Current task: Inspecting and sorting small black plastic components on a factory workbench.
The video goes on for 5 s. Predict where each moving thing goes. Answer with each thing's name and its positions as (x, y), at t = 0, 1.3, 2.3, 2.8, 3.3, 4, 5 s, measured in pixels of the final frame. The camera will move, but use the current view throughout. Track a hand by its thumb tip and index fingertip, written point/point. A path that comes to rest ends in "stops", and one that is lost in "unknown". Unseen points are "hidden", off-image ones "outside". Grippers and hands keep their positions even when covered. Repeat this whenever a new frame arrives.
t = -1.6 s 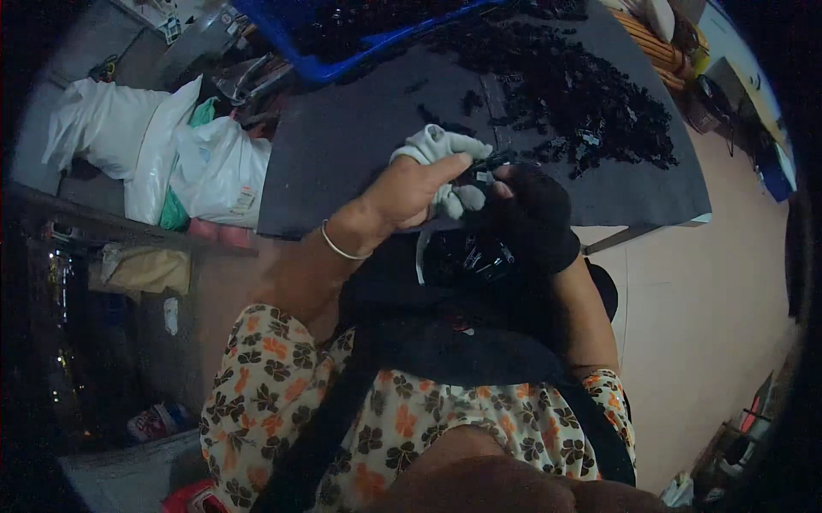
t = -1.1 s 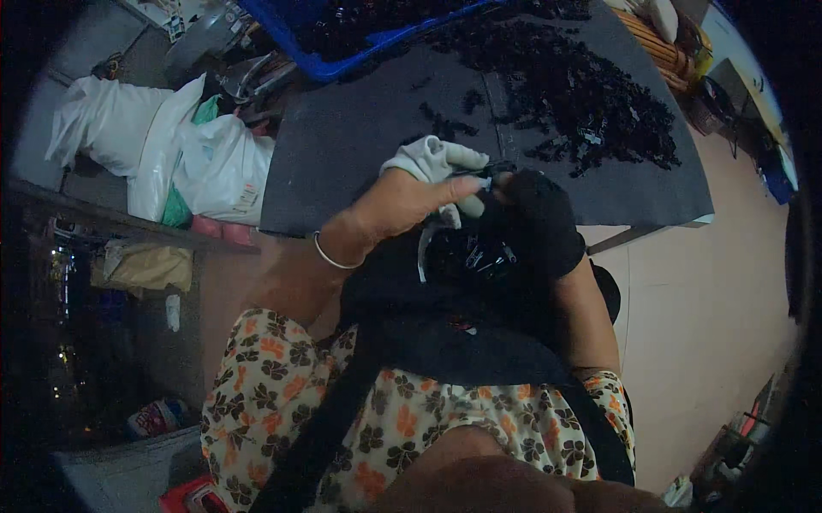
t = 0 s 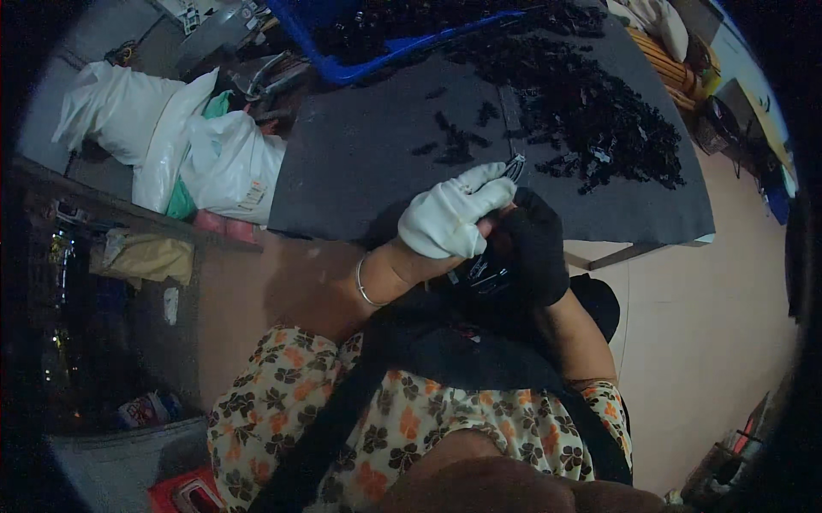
black plastic clip: hidden hidden (453, 190) (482, 176) (467, 250) hidden hidden
left hand: (487, 221)/(504, 196) (386, 85)/(387, 65) (447, 203)/(464, 174) (447, 217)/(465, 192) (443, 261)/(458, 240) (407, 126)/(410, 100) (443, 110)/(450, 110)
right hand: (500, 205)/(490, 203) (503, 165)/(510, 150) (483, 213)/(481, 195) (461, 205)/(467, 195) (470, 257)/(481, 233) (486, 251)/(487, 234) (497, 147)/(493, 141)

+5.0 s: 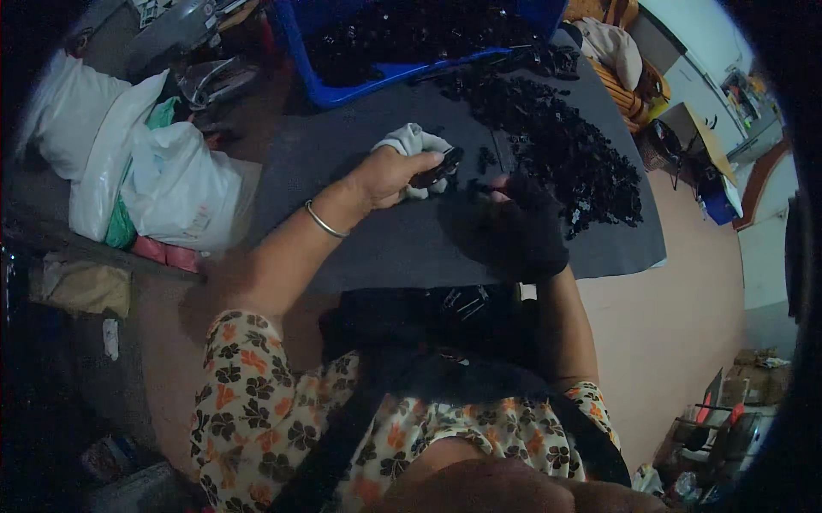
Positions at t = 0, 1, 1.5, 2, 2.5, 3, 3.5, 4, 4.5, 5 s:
blue plastic crate: (411, 38) (411, 38) (411, 38) (411, 38) (411, 38) outside (368, 3) outside (399, 2) (353, 5)
heap of black plastic clips: (417, 38) (417, 38) (417, 38) (417, 38) (417, 38) (417, 38) (402, 28) (449, 49) (443, 77) (418, 97)
black plastic clip: (439, 168) (461, 178) (478, 167) (472, 201) hidden hidden hidden hidden hidden hidden
left hand: (440, 150)/(445, 149) (451, 173)/(467, 172) (466, 191)/(479, 165) (462, 205)/(487, 194) (370, 87)/(335, 58) (347, 98)/(324, 84) (350, 101)/(314, 80) (361, 100)/(315, 73) (364, 95)/(316, 72) (346, 101)/(309, 79)
right hand: (495, 193)/(488, 185) (480, 196)/(476, 188) (471, 186)/(470, 185) (476, 211)/(480, 198) (482, 306)/(487, 282) outside outside outside outside outside

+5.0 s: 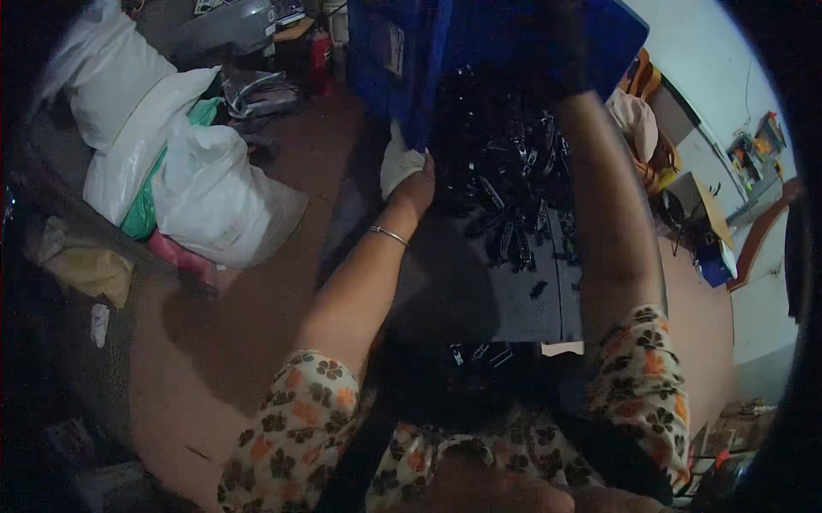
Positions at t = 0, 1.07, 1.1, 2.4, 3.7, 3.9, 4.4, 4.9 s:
blue plastic crate: (482, 67) (533, 129) stops
heap of black plastic clips: (495, 160) (581, 219) stops
black plastic clip: hidden hidden hidden (517, 237) (554, 314) (568, 315) (576, 323) hidden
left hand: (428, 148)/(398, 117) (474, 215)/(458, 179) (474, 223)/(464, 186) (506, 248)/(510, 227) (547, 330)/(557, 306) (558, 337)/(570, 314) (569, 331)/(576, 314) (519, 327)/(526, 305)
right hand: (527, 54)/(524, 43) (614, 248)/(624, 225) (614, 256)/(625, 234) (579, 296)/(577, 285) (563, 335)/(571, 332) (563, 323)/(570, 315) (577, 325)/(588, 310) (549, 341)/(559, 323)

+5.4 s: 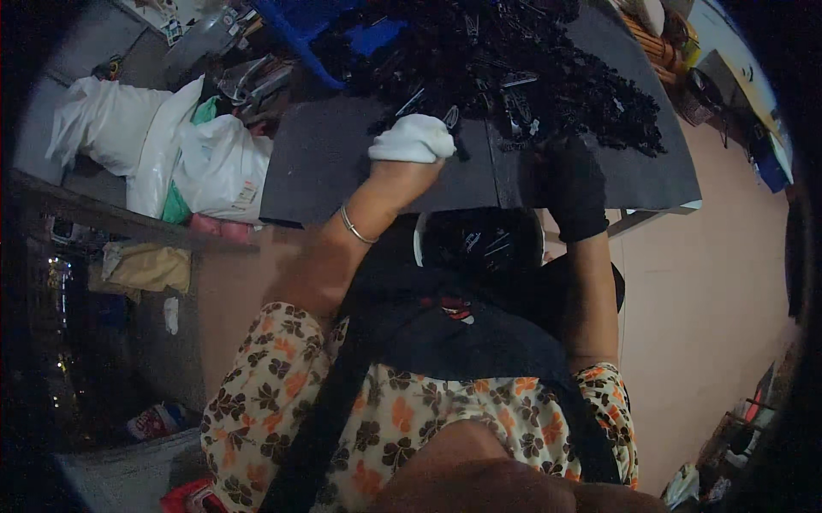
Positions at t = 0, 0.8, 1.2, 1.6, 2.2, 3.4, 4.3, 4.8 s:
black plastic clip: (450, 121) (417, 132) (454, 142) (465, 167) (461, 182) hidden hidden hidden
black plastic clip: hidden hidden hidden hidden hidden hidden (391, 155) (431, 182)
left hand: (440, 148)/(443, 132) (415, 136)/(414, 118) (449, 154)/(448, 129) (457, 178)/(460, 152) (455, 190)/(451, 169) (396, 131)/(402, 122) (384, 163)/(379, 145) (423, 192)/(430, 164)
right hand: (546, 158)/(546, 145) (534, 169)/(534, 146) (522, 159)/(517, 139) (488, 177)/(482, 165) (478, 195)/(477, 167) (459, 168)/(461, 153) (462, 176)/(474, 166) (461, 203)/(458, 185)

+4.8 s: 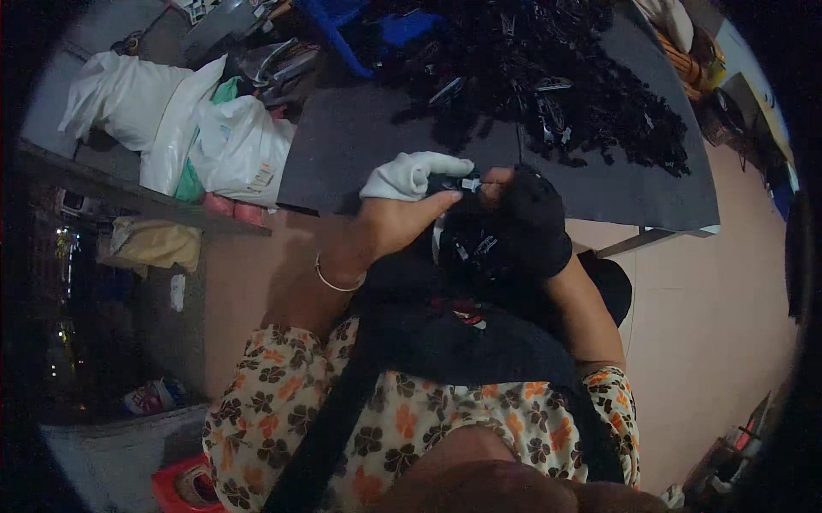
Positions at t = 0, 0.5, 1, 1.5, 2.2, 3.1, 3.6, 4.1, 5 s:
black plastic clip: hidden hidden hidden hidden hidden hidden (449, 135) (478, 182) (489, 201)
left hand: (450, 192)/(459, 165) (463, 196)/(470, 179) (449, 201)/(457, 168) (449, 148)/(440, 132) (453, 162)/(471, 162) (471, 191)/(476, 166) (438, 134)/(435, 129) (463, 166)/(481, 163) (480, 209)/(492, 193)
right hand: (487, 207)/(486, 189) (481, 213)/(482, 194) (483, 232)/(485, 214) (489, 195)/(485, 174) (494, 214)/(488, 192) (517, 211)/(516, 193) (553, 174)/(553, 154) (506, 207)/(504, 190) (497, 214)/(504, 196)

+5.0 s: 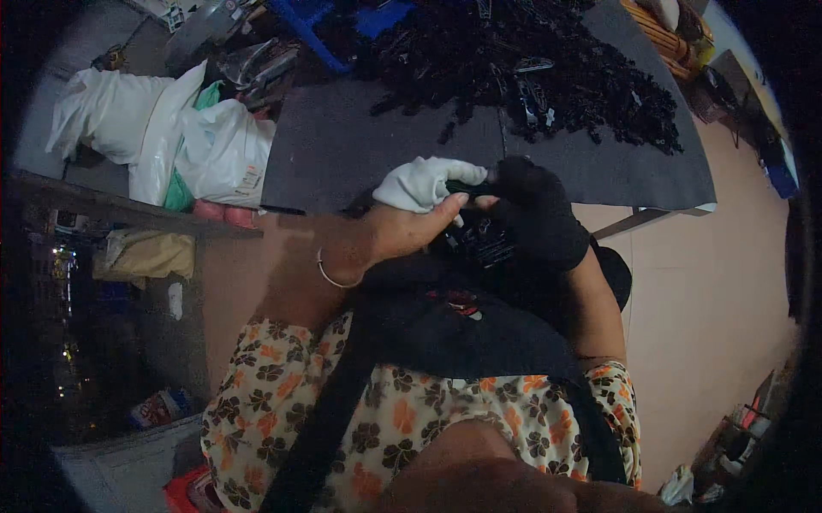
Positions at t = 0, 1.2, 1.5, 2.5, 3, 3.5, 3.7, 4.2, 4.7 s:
black plastic clip: hidden (448, 138) (459, 162) (479, 167) (489, 196) hidden hidden hidden hidden
black plastic clip: hidden (472, 108) (472, 108) (472, 108) (472, 108) (470, 97) (457, 113) (468, 142) (475, 156)
left hand: (463, 198)/(474, 180) (432, 135)/(449, 125) (449, 143)/(471, 145) (465, 183)/(475, 155) (471, 194)/(473, 154) (452, 116)/(454, 96) (452, 124)/(458, 98) (464, 154)/(467, 128) (473, 165)/(478, 140)
right hand: (481, 201)/(488, 183) (494, 172)/(499, 154) (484, 202)/(490, 175) (474, 182)/(480, 175) (502, 196)/(509, 178) (561, 139)/(559, 120) (570, 135)/(569, 120) (548, 145)/(556, 128) (539, 154)/(542, 133)

